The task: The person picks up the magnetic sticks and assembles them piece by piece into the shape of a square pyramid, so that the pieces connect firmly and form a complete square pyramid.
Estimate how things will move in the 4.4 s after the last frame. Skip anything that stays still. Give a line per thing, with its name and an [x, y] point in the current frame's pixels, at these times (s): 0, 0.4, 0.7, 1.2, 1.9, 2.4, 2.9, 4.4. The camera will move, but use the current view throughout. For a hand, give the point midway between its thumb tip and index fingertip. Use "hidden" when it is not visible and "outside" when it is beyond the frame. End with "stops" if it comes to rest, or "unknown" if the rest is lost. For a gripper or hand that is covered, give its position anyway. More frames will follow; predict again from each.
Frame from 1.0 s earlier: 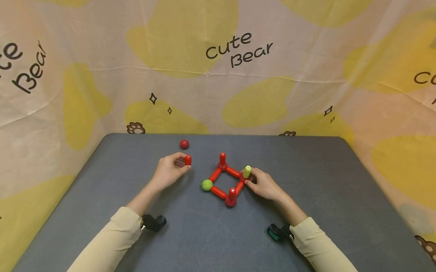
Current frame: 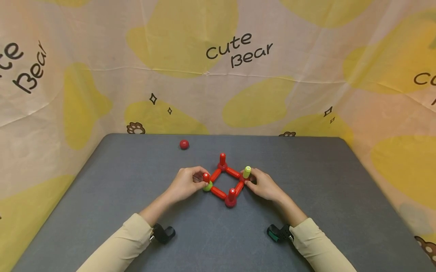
red magnetic stick: [206, 178] [206, 179] [207, 179] [207, 180] [210, 187] [213, 189] [212, 189] [219, 183]
left hand: [206, 181] [205, 182] [204, 183] [205, 187] [209, 193] [210, 195] [211, 191] [217, 184]
right hand: [240, 178] [245, 177] [249, 184] [240, 189] [237, 186] [238, 187] [239, 190] [232, 185]

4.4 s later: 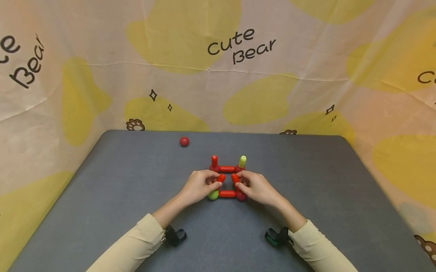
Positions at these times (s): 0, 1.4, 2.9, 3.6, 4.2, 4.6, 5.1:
left hand: [218, 182] [214, 160] [220, 170] [220, 170] [219, 170] [210, 160] [193, 140]
right hand: [233, 183] [239, 162] [231, 171] [240, 166] [239, 171] stops

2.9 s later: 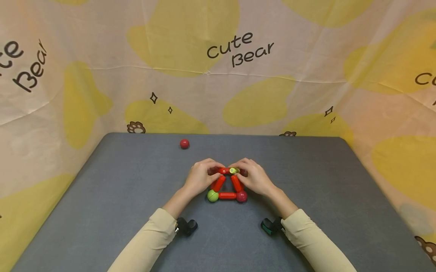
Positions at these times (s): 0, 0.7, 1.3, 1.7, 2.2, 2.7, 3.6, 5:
red magnetic ball: [185, 144] [185, 144] [185, 144] [185, 144] [185, 144] [185, 144] [185, 148] [217, 158]
left hand: [220, 172] [220, 171] [219, 171] [210, 162] [193, 142] [186, 139] [186, 147] [217, 159]
right hand: [230, 172] [240, 167] [239, 173] stops

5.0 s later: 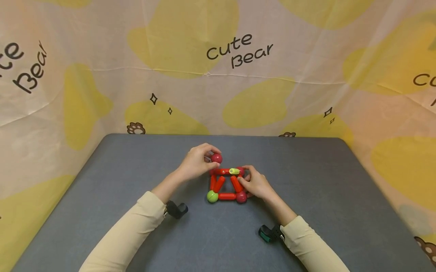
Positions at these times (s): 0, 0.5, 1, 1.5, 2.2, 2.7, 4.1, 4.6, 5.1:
red magnetic ball: [217, 159] [225, 167] [228, 171] stops
left hand: [217, 160] [225, 169] [228, 173] [228, 174] [228, 174] [228, 174] [226, 173] [217, 174] [206, 186]
right hand: [237, 175] [237, 174] [237, 174] [237, 174] [238, 174] [237, 176] [229, 183] [235, 180] [239, 185]

